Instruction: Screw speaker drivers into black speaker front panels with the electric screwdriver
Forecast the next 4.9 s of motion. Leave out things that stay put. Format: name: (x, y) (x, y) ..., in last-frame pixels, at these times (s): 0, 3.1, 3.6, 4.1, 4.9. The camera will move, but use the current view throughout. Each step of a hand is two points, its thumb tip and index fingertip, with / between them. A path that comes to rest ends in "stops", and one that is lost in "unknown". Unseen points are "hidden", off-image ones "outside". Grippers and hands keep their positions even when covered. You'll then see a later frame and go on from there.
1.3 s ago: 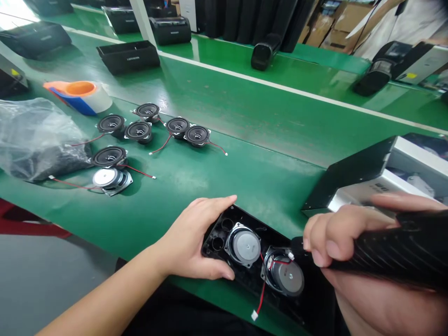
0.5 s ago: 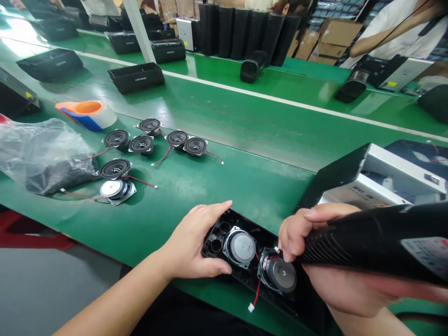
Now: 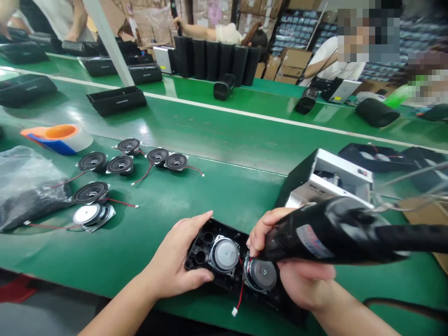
black electric screwdriver: (326, 233) outside (372, 265) outside outside
black speaker front panel with two drivers: (244, 266) (236, 269) (239, 270) (257, 274) (261, 274)
left hand: (213, 278)/(212, 215) (220, 287)/(217, 220) (218, 285)/(213, 219) (218, 274)/(219, 216) (223, 272)/(242, 248)
right hand: (328, 292)/(265, 224) outside/(252, 332) unknown

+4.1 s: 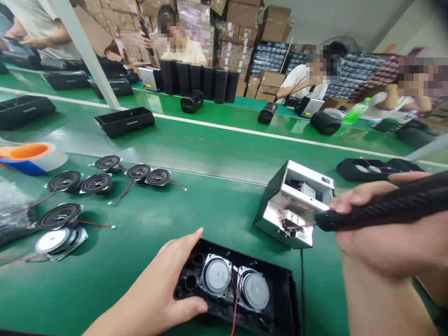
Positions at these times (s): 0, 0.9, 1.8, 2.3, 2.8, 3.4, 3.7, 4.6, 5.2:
black electric screwdriver: (395, 205) (381, 191) (367, 193) (334, 211) (293, 233) (283, 233) (286, 219) (310, 217) (330, 215)
left hand: (201, 294)/(200, 231) (206, 291)/(224, 263) (211, 292)/(225, 265) (212, 299)/(224, 268) (214, 297)/(225, 270) (216, 296)/(225, 272) (217, 297)/(224, 272) (222, 270)/(231, 263) (222, 266)/(234, 267)
right hand: outside/(406, 178) outside/(358, 176) outside/(344, 176) unknown

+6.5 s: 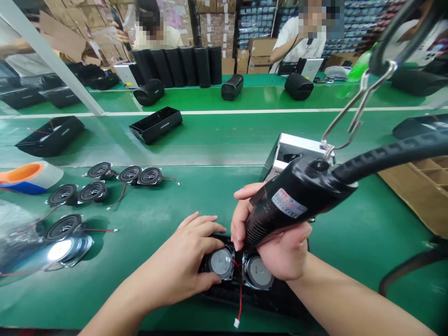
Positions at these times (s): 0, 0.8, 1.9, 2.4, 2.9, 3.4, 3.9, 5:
black electric screwdriver: (290, 201) (299, 200) hidden hidden (289, 220) (255, 224) hidden (420, 172)
black speaker front panel with two drivers: (242, 273) (241, 272) (248, 279) (244, 284) (242, 276) (243, 279) (242, 278) (243, 270)
left hand: (215, 280)/(228, 257) (212, 279)/(226, 258) (237, 262)/(244, 253) (238, 263)/(243, 266) (210, 279)/(223, 255) (223, 277)/(228, 255) (224, 275)/(227, 255) (212, 275)/(224, 246)
right hand: (307, 236)/(240, 200) (317, 234)/(245, 196) unknown

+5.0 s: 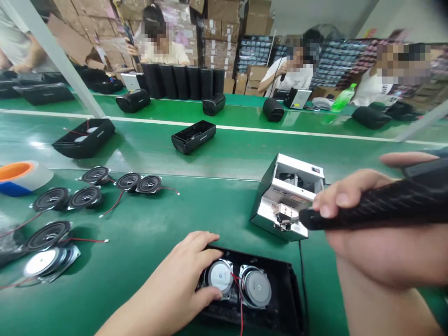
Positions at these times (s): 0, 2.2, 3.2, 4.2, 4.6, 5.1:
black electric screwdriver: (392, 203) (253, 297) outside (422, 259) (398, 169) (365, 175)
black speaker front panel with two drivers: (242, 287) (240, 294) (239, 295) (237, 287) (254, 287) (254, 290)
left hand: (210, 292)/(223, 261) (222, 302)/(221, 278) (220, 306)/(220, 280) (204, 326)/(194, 240) (220, 322)/(210, 242) outside/(212, 241)
right hand: outside/(369, 165) (263, 275)/(245, 258) outside/(218, 321) unknown

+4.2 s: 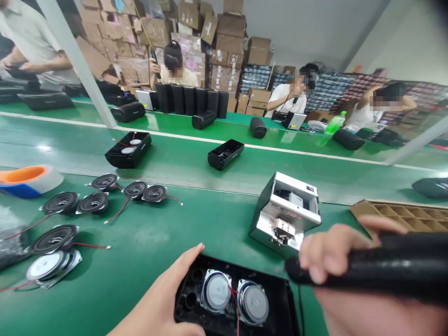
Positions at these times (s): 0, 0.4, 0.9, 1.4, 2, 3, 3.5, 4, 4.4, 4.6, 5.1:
black electric screwdriver: (389, 266) (372, 194) (348, 196) (302, 217) (241, 243) (248, 240) (254, 244) (312, 217) (355, 196) stops
black speaker front panel with two drivers: (237, 301) (253, 302) (254, 304) (249, 308) (243, 308) (246, 313) (249, 307) (253, 302) stops
left hand: outside/(196, 250) outside/(211, 253) outside/(213, 252) outside/(220, 252) outside/(220, 252) outside/(223, 254) outside/(224, 257) outside/(215, 252) stops
right hand: outside/(350, 225) (411, 210)/(328, 190) (387, 207)/(313, 187) unknown

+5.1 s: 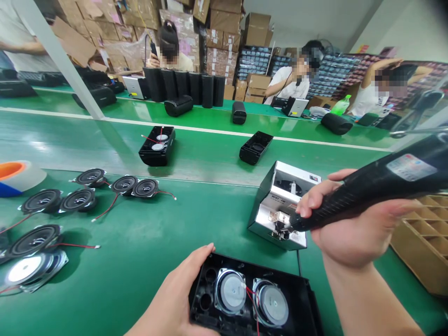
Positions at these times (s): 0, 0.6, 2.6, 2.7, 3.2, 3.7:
black electric screwdriver: (378, 184) (383, 193) hidden hidden outside outside
black speaker front panel with two drivers: (252, 299) (253, 298) (233, 312) (233, 311) (236, 308) (250, 300)
left hand: outside/(210, 248) outside/(210, 248) outside/(220, 250) outside/(220, 250) outside/(222, 250) outside/(217, 247)
right hand: (436, 199)/(332, 179) outside/(336, 173) unknown

